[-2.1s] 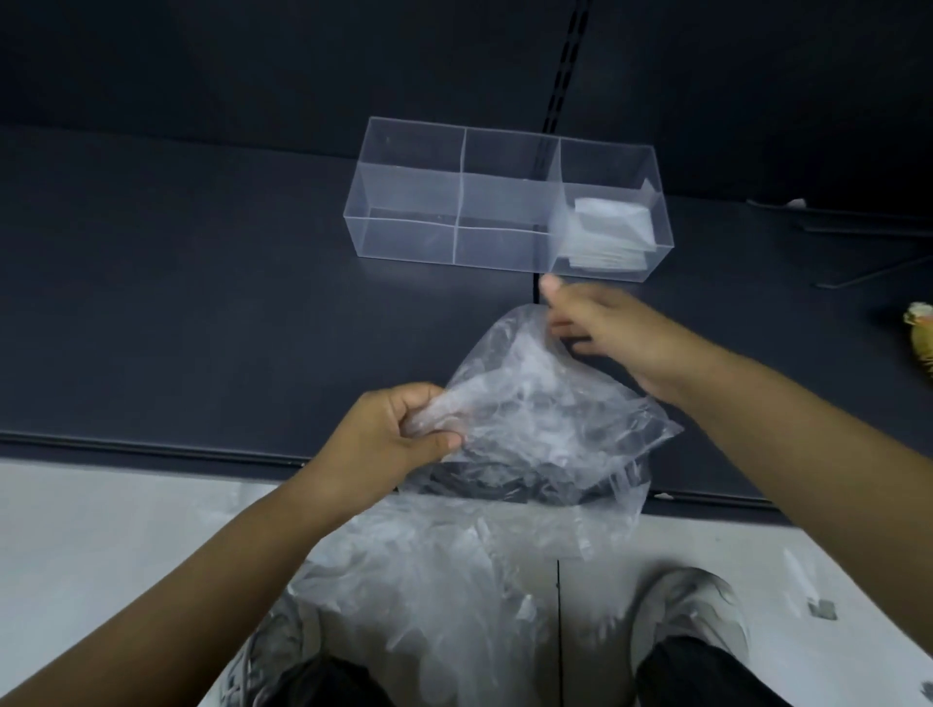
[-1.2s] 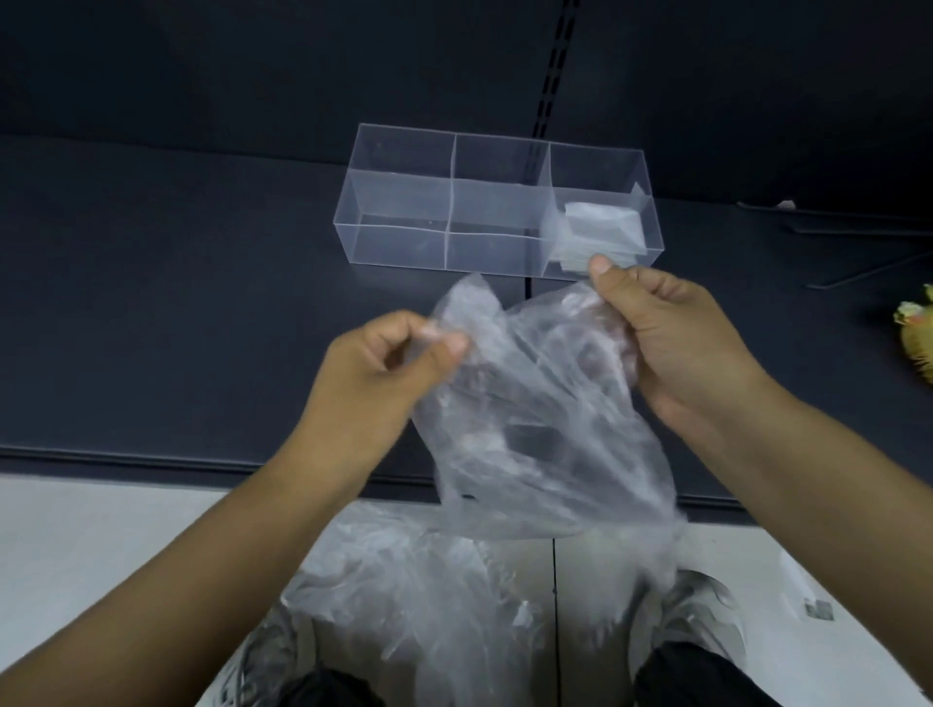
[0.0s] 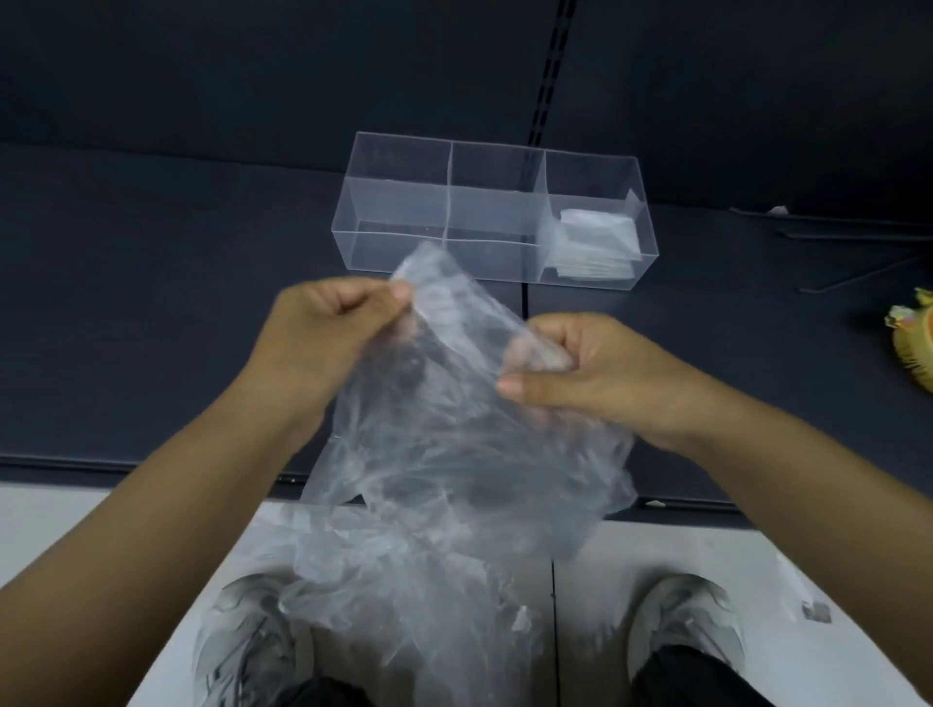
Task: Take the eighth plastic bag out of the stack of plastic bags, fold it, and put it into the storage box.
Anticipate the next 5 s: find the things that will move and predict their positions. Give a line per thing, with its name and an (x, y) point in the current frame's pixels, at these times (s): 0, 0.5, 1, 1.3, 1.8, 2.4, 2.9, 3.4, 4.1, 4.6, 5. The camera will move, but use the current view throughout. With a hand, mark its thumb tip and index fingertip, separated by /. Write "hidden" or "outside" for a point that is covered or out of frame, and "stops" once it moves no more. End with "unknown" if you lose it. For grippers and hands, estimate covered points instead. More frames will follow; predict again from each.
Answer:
translucent plastic bag: (464, 423) (405, 424) (396, 424) (395, 425) (395, 425) (495, 429) (500, 424) (468, 385) (444, 391) (457, 401) (467, 403)
left hand: (407, 281)/(419, 304) (319, 338)/(330, 355) (313, 319)/(323, 353) (311, 325)/(320, 351) (315, 330)/(315, 343) (385, 348)/(379, 362) (403, 337)/(392, 354) (365, 334)/(354, 358) (358, 448)/(353, 456) (370, 475)/(375, 434) (370, 477)/(369, 436)
right hand: (496, 389)/(504, 381) (627, 361)/(605, 360) (599, 412)/(587, 343) (562, 380)/(581, 353) (596, 347)/(584, 401) (636, 335)/(639, 317) (654, 329)/(652, 317) (643, 312)/(640, 306) (499, 462)/(469, 411) (536, 487)/(537, 482) (687, 491)/(681, 475)

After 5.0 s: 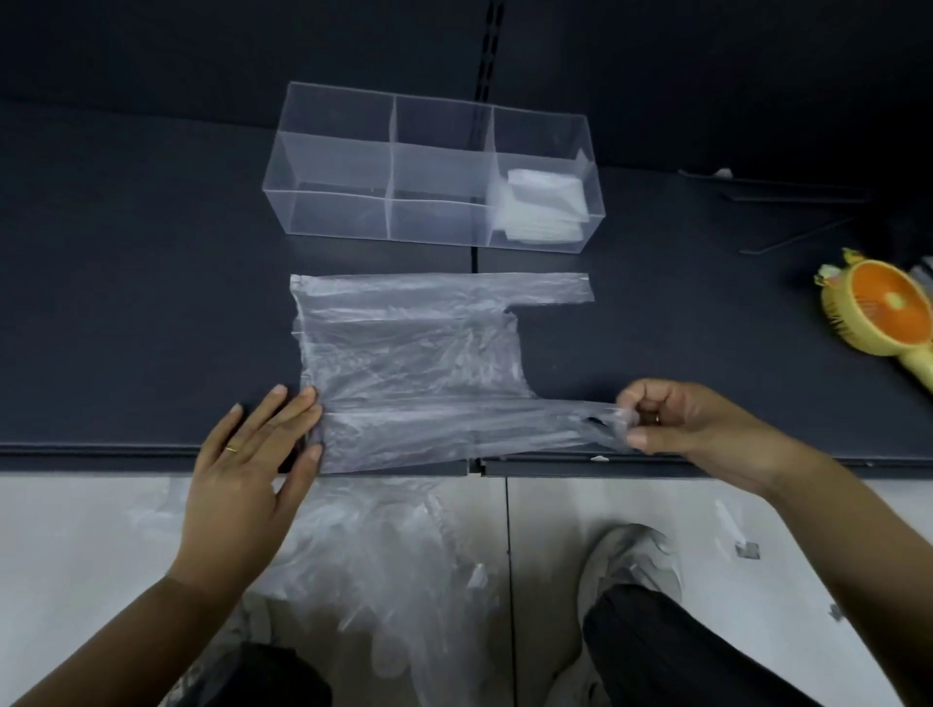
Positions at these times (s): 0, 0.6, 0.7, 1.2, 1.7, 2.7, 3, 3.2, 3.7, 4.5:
translucent plastic bag: (414, 367) (418, 367) (416, 368) (416, 369) (423, 373) (428, 348) (420, 368) (415, 368) (393, 378) (386, 332)
left hand: (316, 446)/(315, 405) (319, 445)/(315, 403) (319, 445)/(315, 403) (321, 447)/(318, 403) (319, 452)/(311, 412) (378, 392)/(355, 328) (362, 392)/(323, 330) (330, 445)/(316, 380) (299, 479)/(318, 464) (272, 307)/(262, 330)
right hand: (627, 444)/(623, 430) (628, 387)/(653, 428) (613, 391)/(632, 422) (623, 403)/(615, 399) (650, 421)/(666, 415) (374, 404)/(384, 339) (543, 386)/(569, 333) (590, 379)/(616, 336) (475, 457)/(477, 456) (545, 283)/(562, 296)

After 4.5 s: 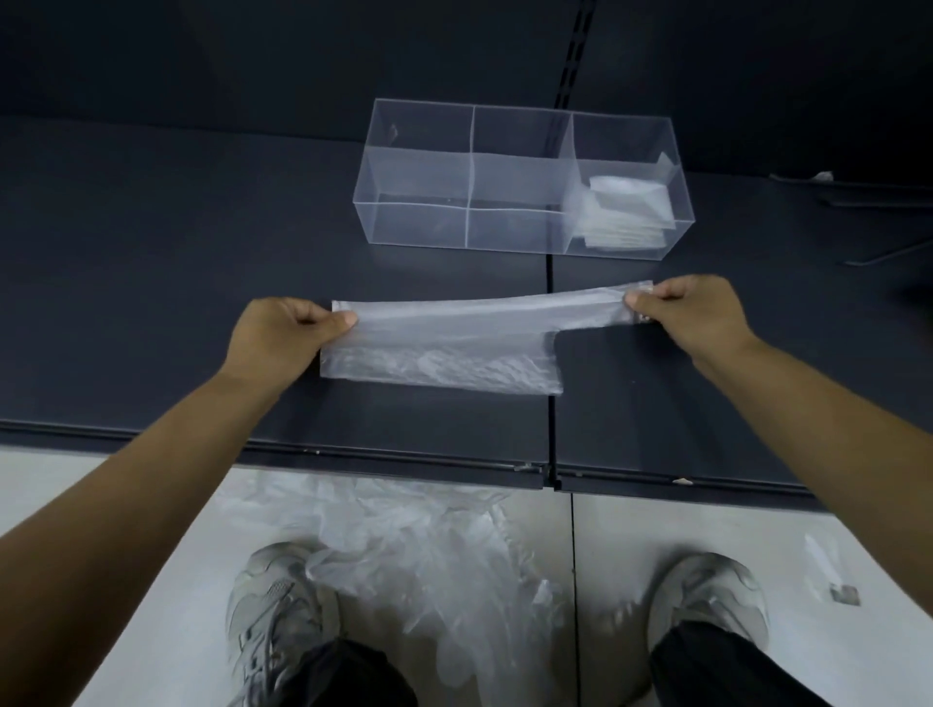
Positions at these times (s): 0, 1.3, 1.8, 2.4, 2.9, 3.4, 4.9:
translucent plastic bag: (459, 340) (440, 359) (469, 355) (470, 352) (470, 358) (469, 363) (495, 354)
left hand: (353, 313)/(343, 334) (397, 376)/(395, 337) (428, 404)/(388, 335) (465, 421)/(442, 351) (440, 430)/(454, 391) (341, 403)/(359, 400) (450, 428)/(414, 368)
right hand: (622, 294)/(641, 308) (466, 322)/(443, 308) (540, 339)/(557, 285) (544, 378)/(546, 384) (488, 466)/(476, 382) (546, 350)/(545, 359) (641, 311)/(640, 293)

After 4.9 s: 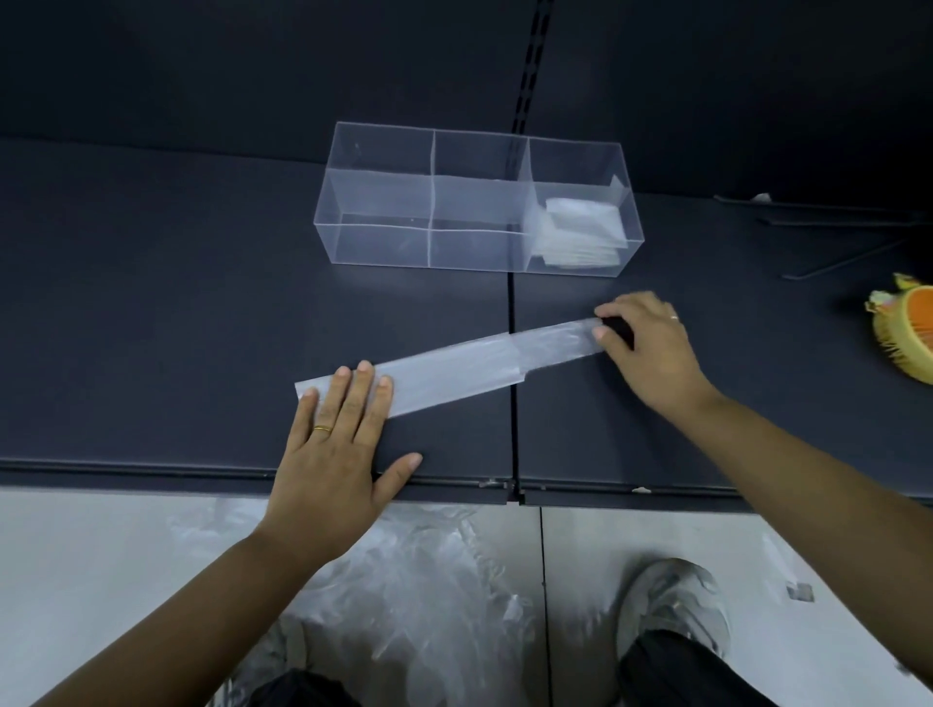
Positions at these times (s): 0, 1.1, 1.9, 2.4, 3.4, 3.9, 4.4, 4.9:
translucent plastic bag: (459, 370) (509, 411) (468, 437) (459, 425) (448, 398) (445, 394) (441, 392) (443, 403)
left hand: (414, 446)/(379, 386) (557, 420)/(579, 405) (412, 348)/(432, 343) (475, 495)/(483, 445) (431, 398)/(432, 364) (448, 423)/(417, 357) (449, 422)/(394, 344) (447, 431)/(379, 361)
right hand: (599, 326)/(598, 309) (643, 346)/(594, 369) (525, 469)/(528, 455) (520, 460)/(521, 444) (460, 388)/(470, 397) (451, 405)/(475, 372) (452, 398)/(468, 403) (463, 403)/(474, 363)

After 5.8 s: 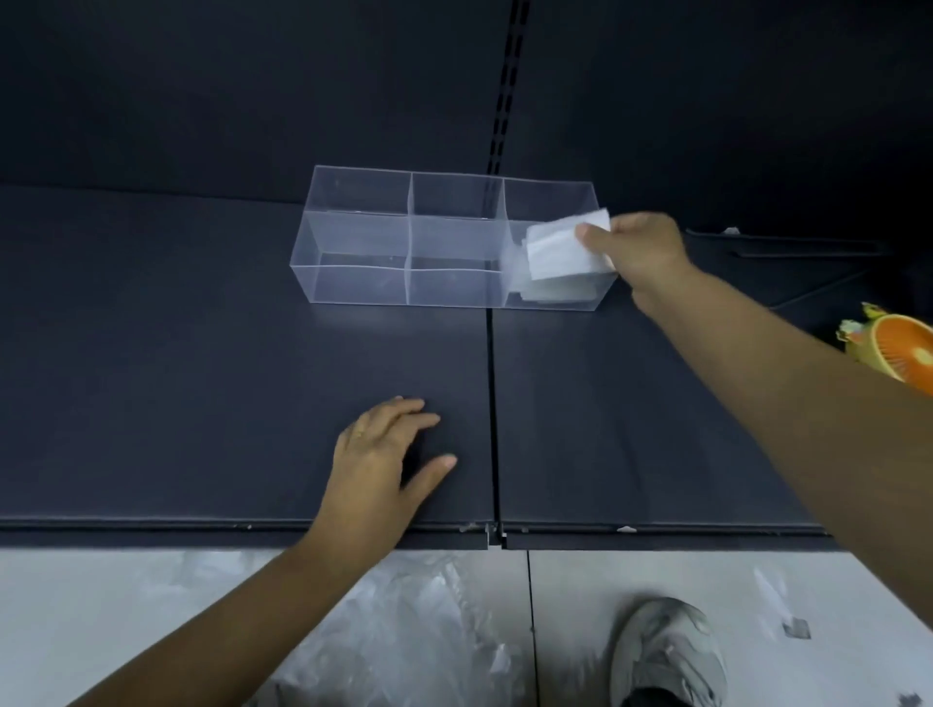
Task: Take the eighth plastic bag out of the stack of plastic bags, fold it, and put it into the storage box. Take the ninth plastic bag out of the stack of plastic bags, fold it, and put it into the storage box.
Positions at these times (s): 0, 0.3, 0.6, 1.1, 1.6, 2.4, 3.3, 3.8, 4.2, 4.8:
translucent plastic bag: (567, 245) (559, 243) (553, 256) (537, 257) (561, 262) stops
translucent plastic bag: hidden hidden hidden hidden (419, 661) (469, 438) (449, 424) (441, 454) (473, 447) (473, 522)
left hand: (446, 458)/(436, 425) (444, 476)/(430, 434) (438, 483)/(427, 441) (429, 492)/(421, 436) (387, 510)/(375, 444) (373, 442)/(385, 436) (287, 446)/(317, 431) (422, 407)/(435, 375) (362, 366)/(365, 390) (458, 404)/(454, 366)
right hand: (577, 229)/(587, 236) (582, 229)/(609, 206) (523, 282)/(528, 282) (528, 275)/(531, 263) (425, 690)/(449, 642) (569, 354)/(577, 379) (569, 301)/(565, 327) (533, 363)/(538, 378) (605, 312)/(596, 341) (487, 349)/(493, 359)

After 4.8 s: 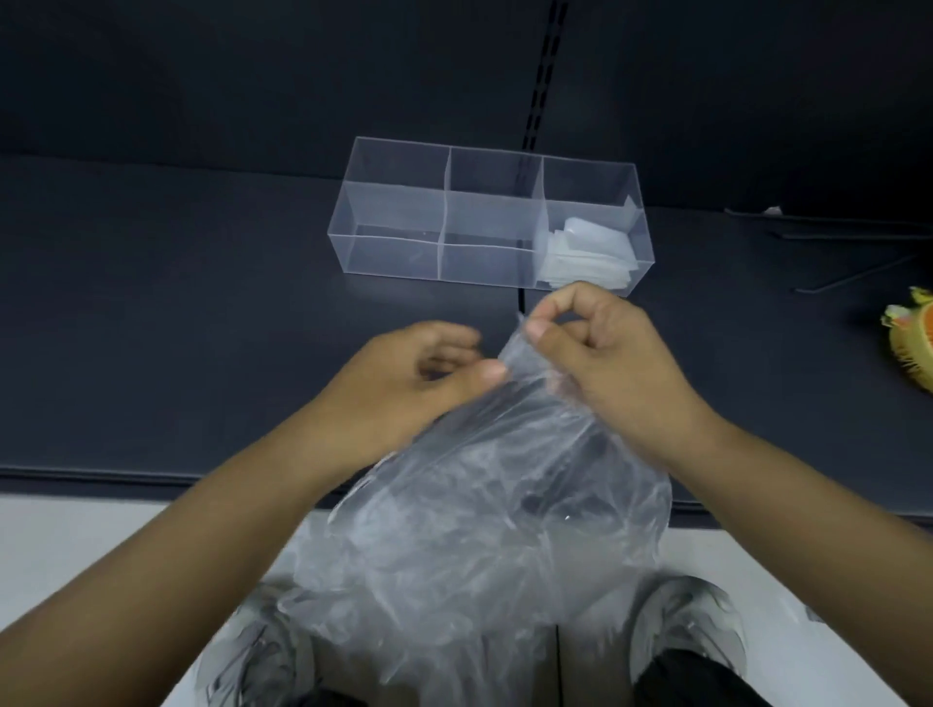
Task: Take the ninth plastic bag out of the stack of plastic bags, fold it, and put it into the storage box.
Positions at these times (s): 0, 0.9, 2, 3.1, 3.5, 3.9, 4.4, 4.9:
translucent plastic bag: (510, 488) (422, 430) (451, 364) (466, 376) (495, 396) (482, 413) (489, 414) (480, 408)
left hand: (502, 372)/(493, 339) (319, 330)/(330, 347) (386, 411)/(396, 433) (351, 438)/(355, 448) (364, 408)/(373, 411) (461, 475)/(440, 405) (466, 376)/(435, 314) (424, 370)/(385, 308)
right hand: (527, 322)/(532, 332) (545, 429)/(546, 383) (492, 506)/(478, 465) (667, 420)/(661, 407) (684, 402)/(693, 362) (463, 382)/(475, 327) (516, 373)/(535, 317) (674, 354)/(711, 317)

